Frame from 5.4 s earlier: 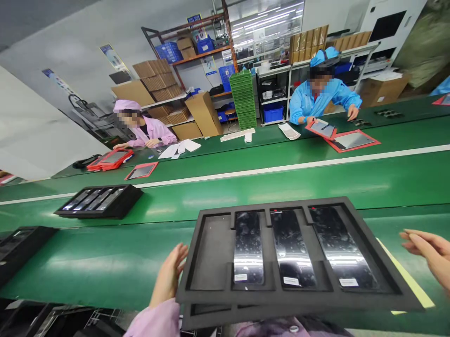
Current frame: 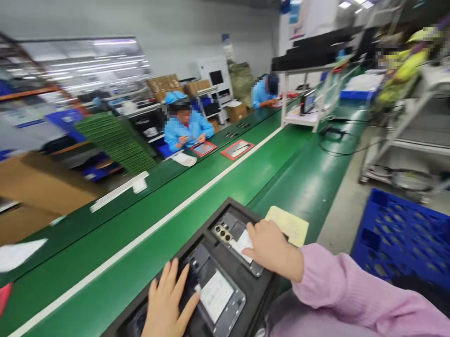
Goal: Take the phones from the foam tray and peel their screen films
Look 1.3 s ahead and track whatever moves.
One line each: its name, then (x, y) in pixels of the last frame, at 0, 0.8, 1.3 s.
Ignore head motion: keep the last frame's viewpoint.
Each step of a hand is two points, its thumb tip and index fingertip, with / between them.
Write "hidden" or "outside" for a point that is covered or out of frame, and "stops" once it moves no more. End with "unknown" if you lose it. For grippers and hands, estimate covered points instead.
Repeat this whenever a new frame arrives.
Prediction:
dark phone with blue camera rings: (211, 288) (206, 302) (206, 302)
dark phone with gold camera rings: (240, 243) (245, 232) (268, 239)
left hand: (187, 295)/(186, 272) (192, 292)/(194, 264) (269, 243)/(270, 229)
right hand: (241, 251)/(249, 228) (248, 221)/(238, 218) (289, 237)/(276, 234)

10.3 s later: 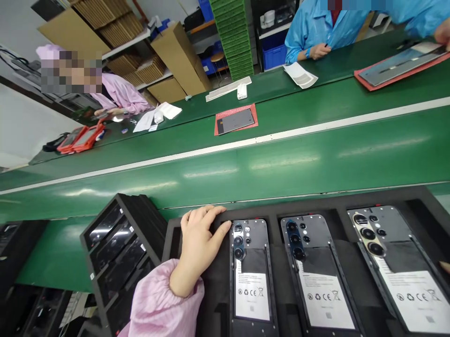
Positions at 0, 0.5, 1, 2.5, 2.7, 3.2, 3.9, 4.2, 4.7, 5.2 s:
dark phone with blue camera rings: (251, 276) (251, 276) (251, 276) (262, 280) (242, 298) (308, 266) outside hidden outside (326, 285)
dark phone with blue camera rings: (318, 273) (318, 273) (318, 273) (318, 273) (318, 273) (324, 292) hidden hidden outside (346, 286)
dark phone with gold camera rings: (404, 270) (404, 270) (404, 270) (441, 293) (434, 299) (322, 289) hidden hidden hidden (342, 298)
left hand: (225, 218)/(225, 211) (225, 219)/(223, 212) (227, 220)/(218, 214) (252, 261)/(246, 267) (246, 287)/(236, 268) (297, 282)/(301, 260) unknown

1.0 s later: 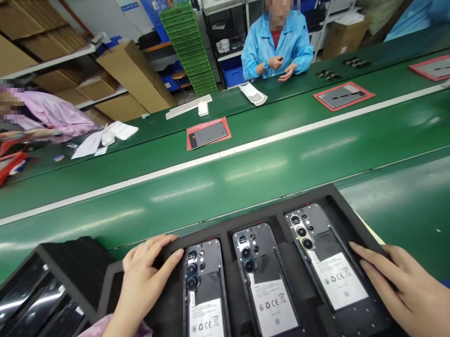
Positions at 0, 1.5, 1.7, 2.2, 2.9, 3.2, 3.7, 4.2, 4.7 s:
dark phone with blue camera rings: (205, 295) (216, 303) (180, 332) (261, 274) outside hidden outside (272, 288) (276, 304)
dark phone with blue camera rings: (266, 281) (266, 281) (266, 281) (277, 299) outside hidden outside (288, 288) (291, 300)
dark phone with gold camera rings: (327, 265) (349, 275) (335, 286) (272, 300) hidden hidden outside (283, 305) (285, 317)
left hand: (180, 250)/(175, 243) (204, 290)/(199, 299) (179, 329)/(178, 307) (251, 298)/(256, 272) unknown
right hand: (371, 263)/(352, 246) (331, 225)/(331, 229) (311, 236)/(312, 237) (268, 246)/(271, 253) outside/(296, 325) unknown

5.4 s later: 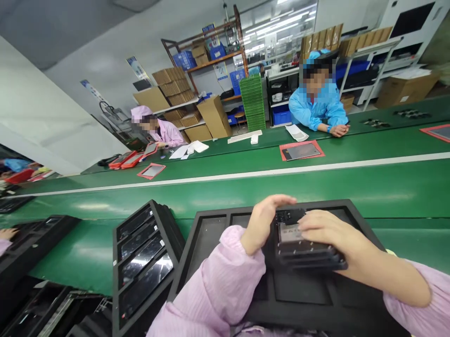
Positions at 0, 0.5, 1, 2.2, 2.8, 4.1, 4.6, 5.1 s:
dark phone with blue camera rings: (302, 236) (307, 266) (315, 283) (321, 293) (316, 285) (297, 256) (300, 251) (299, 251)
dark phone with blue camera rings: (311, 262) (314, 292) (325, 318) outside (324, 320) (285, 258) (285, 252) (285, 252)
dark phone with gold camera rings: (308, 254) (309, 280) (319, 303) (326, 329) (319, 306) (291, 257) (293, 252) (292, 252)
left hand: (283, 204)/(293, 203) (306, 291)/(298, 261) (308, 302)/(307, 272) (315, 300)/(316, 287) (311, 296)/(312, 274) (280, 243)/(287, 204) (280, 226)/(281, 208) (282, 224)/(283, 208)
right hand: (311, 245)/(299, 246) (316, 301)/(309, 274) (329, 333)/(319, 293) (332, 335)/(326, 311) outside/(319, 295) (284, 207)/(281, 209) (286, 218)/(280, 212) (286, 220)/(279, 212)

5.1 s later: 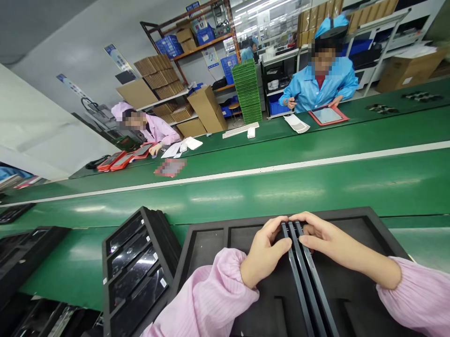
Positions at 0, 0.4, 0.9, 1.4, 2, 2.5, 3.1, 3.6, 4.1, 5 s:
dark phone with blue camera rings: (316, 279) (317, 278) (319, 281) (320, 282) (322, 286) (324, 280) hidden hidden hidden hidden
dark phone with blue camera rings: (298, 280) (299, 279) (300, 282) (301, 283) (302, 287) (305, 279) (308, 288) (312, 298) (296, 287) (295, 275)
clear screen film with red tab: hidden hidden hidden hidden hidden hidden (308, 288) (312, 298) (279, 295) (295, 275)
left hand: (292, 243)/(292, 220) (296, 254)/(292, 220) (298, 254)/(291, 219) (297, 252)/(292, 218) (303, 266)/(292, 216) (303, 259)/(288, 222) (299, 289)/(304, 259) (310, 322)/(315, 293) (295, 274)/(297, 267) (282, 253)/(286, 248)
right hand: (298, 238)/(286, 223) (300, 244)/(286, 222) (297, 244)/(286, 223) (294, 239)/(288, 224) (303, 257)/(286, 220) (296, 250)/(291, 208) (302, 245)/(296, 205) (300, 245)/(295, 252) (325, 333)/(299, 326) (300, 217)/(301, 221)

